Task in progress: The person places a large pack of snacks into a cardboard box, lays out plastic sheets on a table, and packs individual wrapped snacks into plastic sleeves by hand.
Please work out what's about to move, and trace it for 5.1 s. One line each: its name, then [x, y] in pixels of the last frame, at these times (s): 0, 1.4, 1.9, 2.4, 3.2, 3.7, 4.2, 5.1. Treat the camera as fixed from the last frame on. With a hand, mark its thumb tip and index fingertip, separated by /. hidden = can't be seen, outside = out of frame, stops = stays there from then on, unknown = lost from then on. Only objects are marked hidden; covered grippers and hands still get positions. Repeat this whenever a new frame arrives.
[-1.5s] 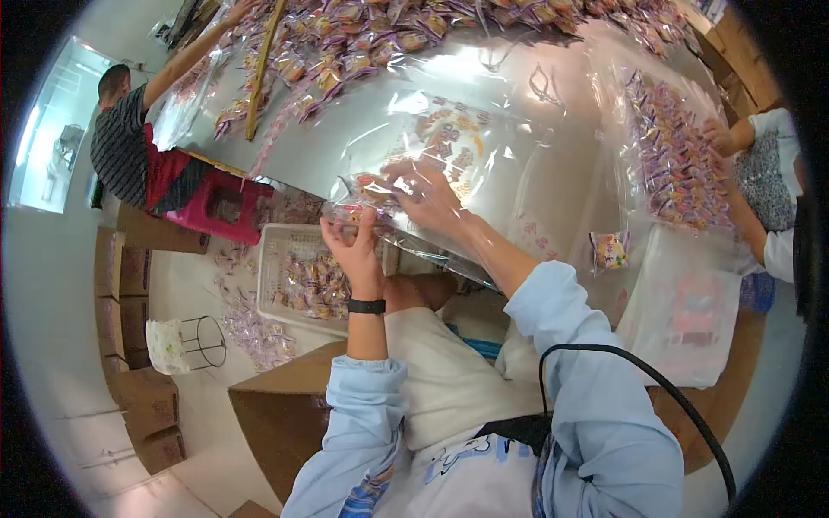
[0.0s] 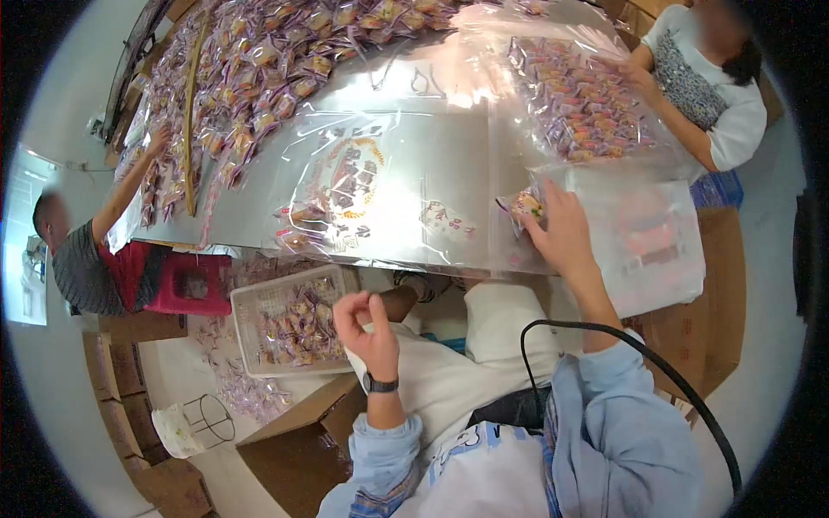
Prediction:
clear printed plastic bag: [395, 192] [376, 208] [357, 188] [381, 192] [374, 195] stops
purple-edged wrapped cake: [525, 207] [404, 206] [308, 204] [302, 207] stops
purple-edged wrapped cake: hidden hidden hidden hidden hidden hidden [320, 61] [413, 288]
purple-edged wrapped cake: hidden hidden hidden hidden hidden hidden [330, 57] [522, 232]
left hand: [375, 298]/[365, 295] [406, 236]/[400, 231] [385, 248]/[351, 233] [253, 254]/[250, 248] [264, 217]/[245, 203] [265, 215]/[245, 203] [265, 215]/[246, 203] [423, 304]/[384, 270]
right hand: [530, 215]/[547, 180] [392, 219]/[405, 195] [327, 212]/[321, 182] [329, 216]/[320, 189] [388, 84]/[383, 72] [303, 94]/[299, 68] [324, 66]/[328, 48] [521, 252]/[513, 214]

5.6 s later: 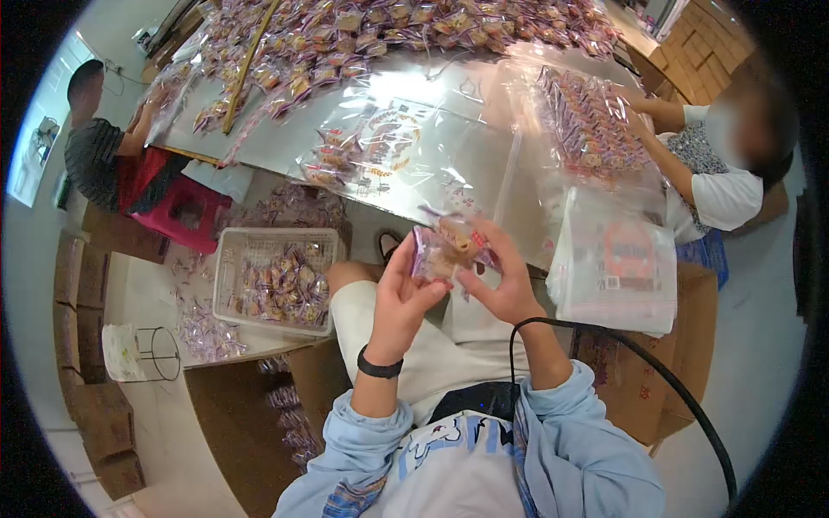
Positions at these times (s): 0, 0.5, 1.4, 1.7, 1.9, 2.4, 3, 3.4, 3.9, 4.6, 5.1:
clear printed plastic bag: [408, 158] [408, 158] [404, 160] [406, 152] [403, 148] [402, 152] [406, 174] [413, 171] [407, 175] [413, 166] [413, 166]
purple-edged wrapped cake: [437, 259] [426, 277] [518, 194] [471, 184] [456, 168] [398, 145] [361, 139] [364, 133] [364, 126] stops
purple-edged wrapped cake: [461, 238] [446, 261] [533, 189] [479, 174] [458, 158] [404, 129] [372, 123] [375, 120] [369, 116] stops
left hand: [443, 280]/[421, 232] [436, 283]/[405, 256] [461, 189]/[448, 164] [445, 166]/[440, 163] [437, 153]/[433, 150] [443, 162]/[438, 153] [312, 169]/[288, 160] [324, 157]/[316, 149] [301, 155]/[309, 148] [299, 131]/[298, 145] [300, 136]/[298, 149]
right hand: [459, 272]/[472, 218] [453, 304]/[460, 235] [514, 211]/[525, 185] [470, 191]/[471, 168] [446, 178]/[444, 155] [406, 154]/[404, 127] [376, 148]/[372, 112] [384, 134]/[377, 112] [385, 130]/[383, 108] [480, 167]/[476, 152] [340, 73]/[336, 40]

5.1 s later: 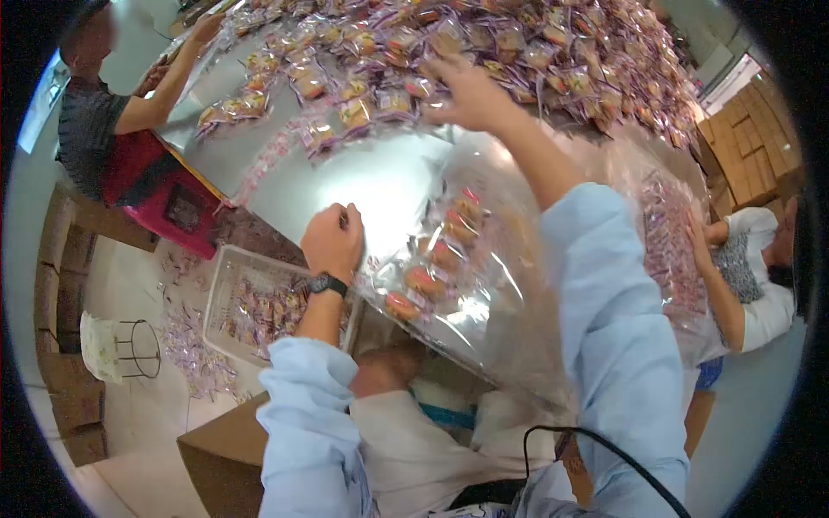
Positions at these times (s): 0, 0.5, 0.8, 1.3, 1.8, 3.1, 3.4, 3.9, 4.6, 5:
clear printed plastic bag: [486, 278] [486, 278] [486, 278] [486, 278] [486, 278] [500, 266] [501, 273] [488, 267] [482, 275] [477, 272]
purple-edged wrapped cake: [422, 88] [406, 104] [485, 79] [655, 297] [626, 342] [591, 346] [558, 255] [497, 187] [479, 191] [491, 195]
purple-edged wrapped cake: hidden hidden [503, 70] [646, 303] [619, 326] hidden [610, 312] stops
left hand: [352, 206]/[345, 223] [355, 205]/[345, 219] [353, 207]/[347, 220] [332, 214]/[342, 228] [563, 423]/[552, 424] [584, 356]/[582, 356] [596, 359]/[596, 360] [581, 368]/[585, 366] [345, 286]/[377, 289] [335, 185]/[335, 193]
right hand: [430, 119]/[432, 61] [416, 111]/[401, 88] [507, 84]/[492, 58] [649, 307]/[648, 294] [625, 354]/[642, 334] [589, 351]/[603, 329] [558, 253]/[563, 250] [501, 203]/[510, 172] [494, 218]/[492, 194] [506, 219]/[498, 185]

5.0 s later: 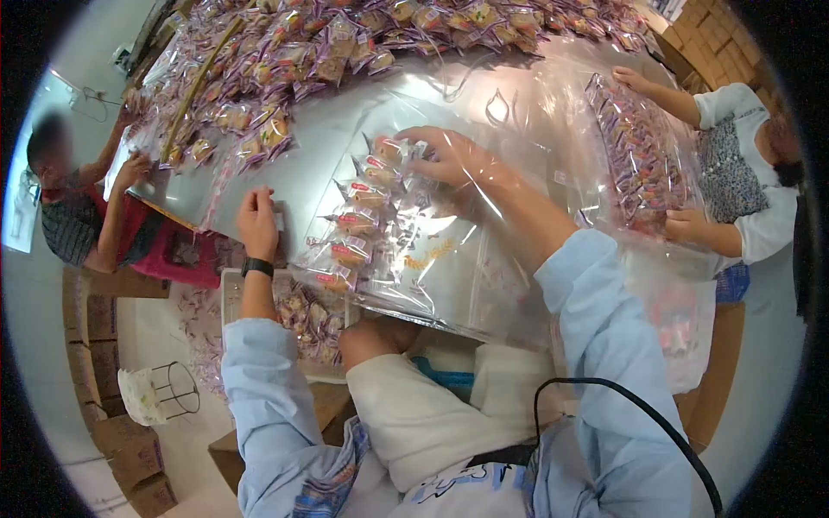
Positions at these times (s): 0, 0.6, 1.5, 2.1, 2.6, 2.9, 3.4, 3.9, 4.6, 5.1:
clear printed plastic bag: [434, 227] [430, 241] [438, 238] [434, 229] [431, 232] [425, 231] [432, 233] [426, 240] [422, 198] [419, 193]
purple-edged wrapped cake: [380, 171] [380, 171] [380, 171] [374, 175] [366, 179] [362, 178] [366, 154] stops
purple-edged wrapped cake: [391, 150] [374, 157] [381, 145] [371, 144] [369, 143] [361, 142] [373, 146] [353, 160] [357, 118] [352, 114]
left hand: [264, 189]/[270, 195] [283, 188]/[278, 201] [280, 190]/[278, 202] [280, 189]/[279, 203] [280, 189]/[278, 204] [281, 189]/[279, 202] [283, 188]/[279, 201] [312, 167]/[319, 153] [338, 109]/[344, 96] [331, 99]/[340, 88]
right hand: [409, 168]/[396, 139] [416, 200]/[409, 144] [391, 162]/[403, 133] [380, 189]/[382, 154] [373, 181]/[376, 159] [366, 183]/[368, 150] [389, 148]/[391, 128] [379, 184]/[368, 141] [381, 131]/[369, 97] [384, 125]/[368, 95]

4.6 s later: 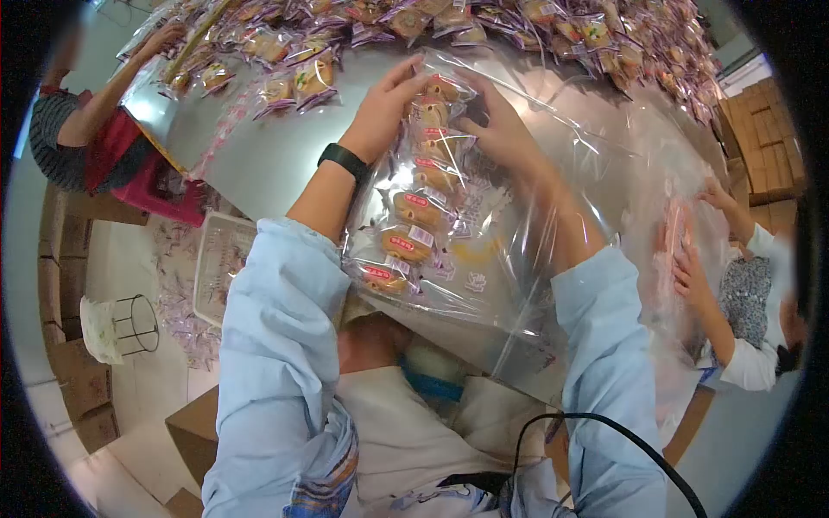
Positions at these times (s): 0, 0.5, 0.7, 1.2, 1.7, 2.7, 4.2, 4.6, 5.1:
purple-edged wrapped cake: [438, 97] [433, 93] [441, 94] [418, 122] stops
purple-edged wrapped cake: [616, 279] [616, 279] [616, 279] [616, 279] [616, 279] [616, 279] [650, 301] [603, 306] [580, 230]
left hand: [417, 77]/[424, 62] [410, 61]/[422, 50] [409, 66]/[423, 57] [416, 74]/[426, 66] [403, 69]/[419, 65] [398, 70]/[415, 59] [386, 71]/[396, 60] [576, 305]/[613, 297] [574, 289]/[565, 287]
right hand: [459, 122]/[458, 75] [464, 116]/[458, 72] [470, 118]/[478, 81] [460, 133]/[466, 120] [463, 125]/[482, 86] [434, 197]/[436, 171] [651, 313]/[675, 279] [632, 360]/[633, 323] [612, 293]/[621, 254]

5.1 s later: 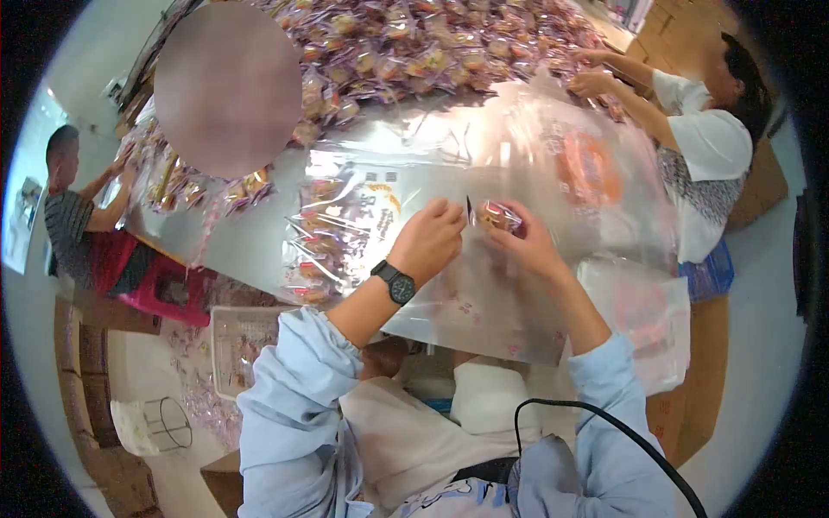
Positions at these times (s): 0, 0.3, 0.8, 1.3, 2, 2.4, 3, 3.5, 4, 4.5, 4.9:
clear printed plastic bag: [408, 240] [402, 242] [391, 229] [400, 246] [400, 242] [407, 242] [411, 237] stops
purple-edged wrapped cake: [499, 218] [452, 228] [342, 153] [339, 145] [318, 151] [305, 158] stops
left hand: [446, 246]/[439, 248] [423, 233]/[422, 227] [412, 232]/[415, 222] [280, 158]/[285, 153] [292, 157]/[288, 149] [294, 160]/[283, 150] [283, 160]/[289, 150] [289, 160]/[288, 149] [298, 165]/[285, 147] [297, 167]/[291, 146] [289, 165]/[285, 148]
right hand: [489, 238]/[489, 208] [436, 241]/[422, 210] [346, 164]/[348, 138] [348, 156]/[353, 140] [330, 156]/[333, 144] [327, 168]/[323, 148] [323, 177]/[322, 166] [323, 170]/[328, 149] [327, 164]/[328, 148] [328, 170]/[325, 158] [339, 173]/[343, 153]

